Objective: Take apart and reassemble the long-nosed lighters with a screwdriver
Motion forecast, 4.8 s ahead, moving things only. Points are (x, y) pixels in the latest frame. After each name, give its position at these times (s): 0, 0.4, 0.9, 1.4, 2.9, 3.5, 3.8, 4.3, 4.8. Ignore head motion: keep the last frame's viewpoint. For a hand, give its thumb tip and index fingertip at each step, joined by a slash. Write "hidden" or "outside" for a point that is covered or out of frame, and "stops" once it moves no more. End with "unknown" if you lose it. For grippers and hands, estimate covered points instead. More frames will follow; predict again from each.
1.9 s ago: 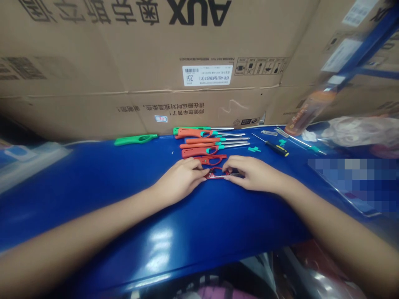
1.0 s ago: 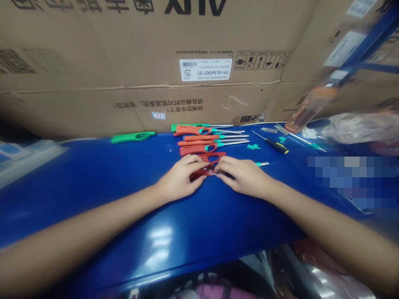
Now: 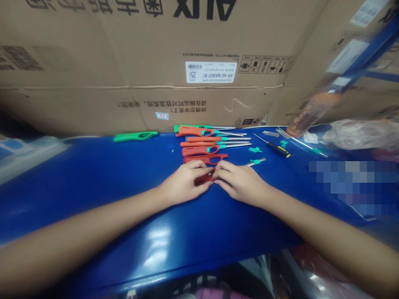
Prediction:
open red long-nosed lighter body: (211, 175) (210, 176) (211, 176) (214, 174) (217, 175) (219, 173) stops
right hand: (216, 180)/(214, 179) (217, 181)/(215, 179) (217, 181)/(216, 179) (230, 173)/(232, 174) (231, 185)/(226, 187) (227, 176)/(227, 177) (228, 175)/(228, 178) (231, 185)/(226, 186) (231, 177)/(234, 178)

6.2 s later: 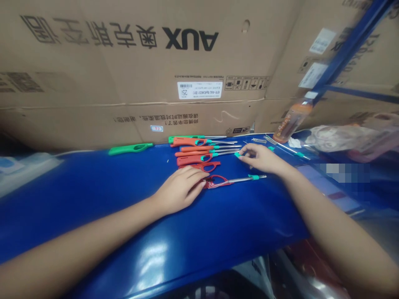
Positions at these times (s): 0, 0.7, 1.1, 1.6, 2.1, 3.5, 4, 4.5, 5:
open red long-nosed lighter body: (215, 182) (216, 181) (214, 182) (210, 186) (210, 187) (206, 185) stops
small green plastic trigger: (238, 154) (233, 164) (222, 168) (212, 181) (214, 184) (209, 185) (211, 187) (212, 186) (209, 184)
left hand: (204, 184)/(210, 178) (205, 187)/(211, 181) (203, 187)/(208, 180) (204, 191)/(206, 183) (204, 193)/(207, 186) (207, 191)/(210, 182) (206, 190)/(209, 184) (207, 186)/(210, 178) (205, 185)/(208, 178)
right hand: (238, 159)/(240, 157) (230, 164)/(235, 162) (228, 171)/(228, 173) (221, 183)/(220, 185) (224, 184)/(224, 188) (216, 187)/(217, 188) (220, 188)/(212, 178) (219, 189)/(211, 178) (220, 187)/(217, 186)

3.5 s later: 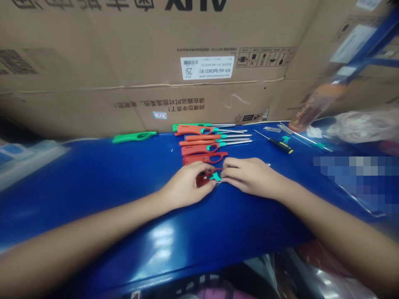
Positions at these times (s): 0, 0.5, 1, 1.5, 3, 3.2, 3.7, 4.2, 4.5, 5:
right hand: (223, 180)/(224, 180) (227, 181)/(219, 170) (226, 181)/(217, 169) (227, 179)/(224, 179) (224, 176)/(225, 179) (224, 178)/(224, 179) (226, 176)/(228, 183) (226, 172)/(225, 180) (227, 174)/(227, 178) (232, 174)/(232, 178)

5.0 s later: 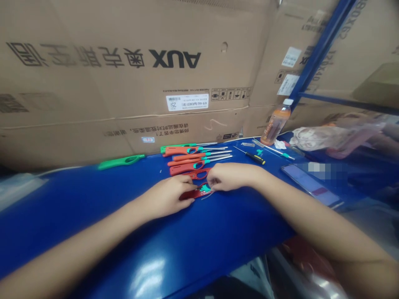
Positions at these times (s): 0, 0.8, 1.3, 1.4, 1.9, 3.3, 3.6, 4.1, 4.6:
open red long-nosed lighter body: (201, 192) (206, 190) (209, 190) (210, 189) (211, 190) (212, 189) (210, 187) (207, 186) (206, 185)
small green plastic trigger: (205, 189) (210, 186) (212, 187) (212, 186) (214, 187) (212, 187) (210, 186) (207, 185) (207, 184)
left hand: (194, 199)/(200, 195) (199, 196)/(207, 187) (203, 196)/(213, 193) (203, 196)/(214, 192) (204, 197)/(216, 193) (204, 197)/(215, 192) (202, 196)/(211, 192) (198, 197)/(210, 189) (197, 198)/(211, 191)
right hand: (216, 189)/(217, 192) (220, 183)/(220, 190) (221, 186)/(218, 190) (223, 186)/(219, 190) (223, 187)/(221, 191) (225, 191)/(215, 193) (221, 196)/(225, 195) (221, 183)/(217, 186) (221, 184)/(218, 187)

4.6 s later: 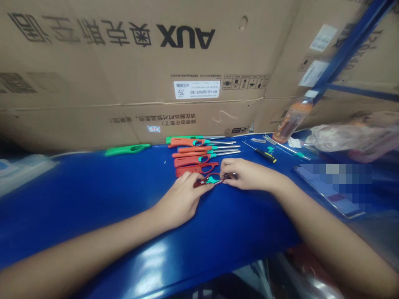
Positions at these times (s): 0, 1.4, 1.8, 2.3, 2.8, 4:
open red long-nosed lighter body: (211, 180) (216, 185) (216, 185) (209, 189) (211, 189) (211, 187)
small green plastic trigger: (211, 179) (215, 184) (218, 184) (215, 188) stops
small clear fuel tank: (258, 140) (256, 144) (230, 142) (189, 166) (195, 185) (201, 181)
left hand: (200, 193)/(215, 186) (200, 191)/(207, 187) (206, 181)/(209, 168) (197, 169)/(199, 165) (204, 189)/(206, 183) (202, 184)/(203, 184)
right hand: (226, 180)/(223, 183) (259, 146)/(260, 145) (230, 147)/(230, 148) (213, 193)/(210, 188) (214, 189)/(217, 187) (209, 184)/(211, 185)

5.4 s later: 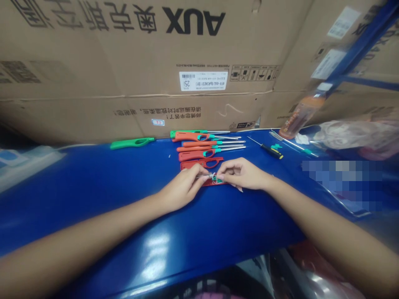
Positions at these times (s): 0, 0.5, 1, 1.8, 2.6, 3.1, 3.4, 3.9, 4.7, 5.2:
small clear fuel tank: (207, 176) (207, 178) (207, 178) (206, 176) (206, 177) (205, 176) (205, 175) (206, 177) (205, 175) (196, 179)
right hand: (216, 180)/(217, 180) (215, 179)/(217, 181) (215, 179)/(217, 181) (216, 177)/(217, 179) (213, 175)/(217, 178) (212, 174)/(216, 177) (212, 173)/(215, 175) (211, 175)/(215, 177) (212, 173)/(214, 176) (220, 188)/(209, 173)

